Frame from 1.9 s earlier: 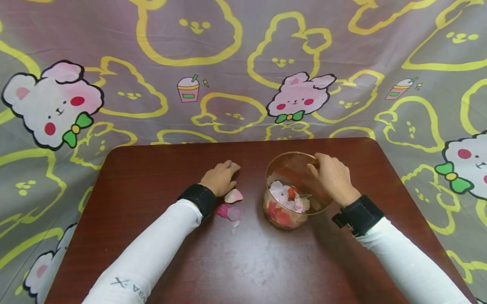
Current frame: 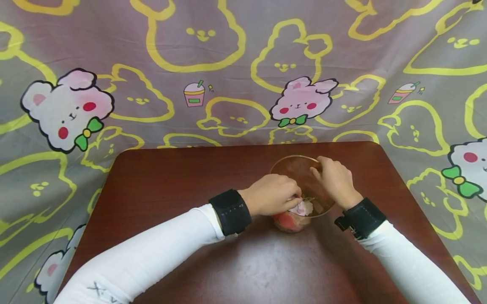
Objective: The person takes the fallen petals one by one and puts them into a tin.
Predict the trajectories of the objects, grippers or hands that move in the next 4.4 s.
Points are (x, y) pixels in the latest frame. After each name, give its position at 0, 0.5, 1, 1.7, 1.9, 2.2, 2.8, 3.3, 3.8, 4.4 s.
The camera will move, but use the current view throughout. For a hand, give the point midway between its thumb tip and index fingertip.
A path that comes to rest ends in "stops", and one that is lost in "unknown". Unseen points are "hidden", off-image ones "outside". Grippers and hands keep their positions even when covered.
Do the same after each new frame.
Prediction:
large light pink petal: (237, 200) (237, 200) (237, 200) (238, 201) (238, 202) (243, 186) (281, 166) (294, 192) hidden hidden
left hand: (285, 199) (283, 192) (239, 171) (223, 198) (223, 197) (227, 184) (262, 166) (276, 185) (276, 179) (234, 175)

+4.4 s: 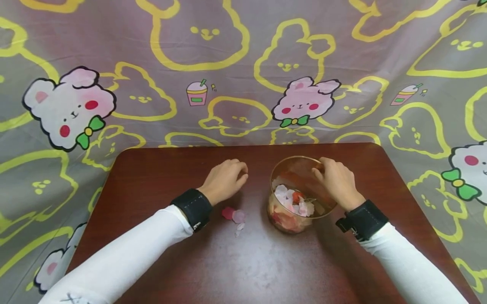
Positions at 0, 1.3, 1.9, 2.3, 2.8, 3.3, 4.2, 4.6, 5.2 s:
deep pink petal: (228, 213) (236, 183) (291, 176) (300, 199) hidden hidden hidden hidden hidden
round lilac petal: (239, 216) (239, 216) (239, 216) (239, 216) (239, 216) (239, 216) (236, 204) (235, 193) (274, 169)
left hand: (236, 175) (225, 179) (278, 172) (288, 196) (282, 179) (233, 165) (226, 200) (225, 187) (259, 161)

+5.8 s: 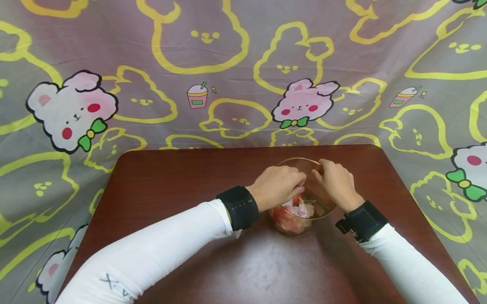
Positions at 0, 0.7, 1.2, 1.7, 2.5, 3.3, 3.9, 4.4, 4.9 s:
narrow whitish petal: (238, 234) (238, 234) (238, 234) (240, 228) (241, 212) (262, 157) (299, 184) (301, 190) hidden
left hand: (287, 187) (280, 180) (242, 183) (234, 225) (228, 214) (250, 160) (281, 183) (279, 193) (283, 189)

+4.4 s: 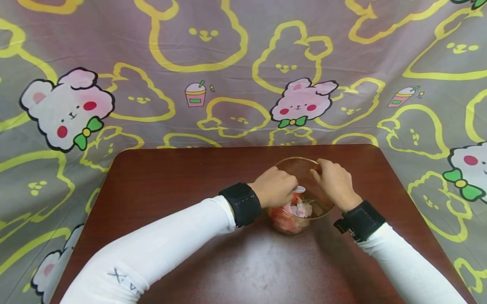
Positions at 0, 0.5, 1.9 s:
left hand: (277, 192) (282, 189) (217, 173)
right hand: (301, 172) (302, 172) (271, 162)

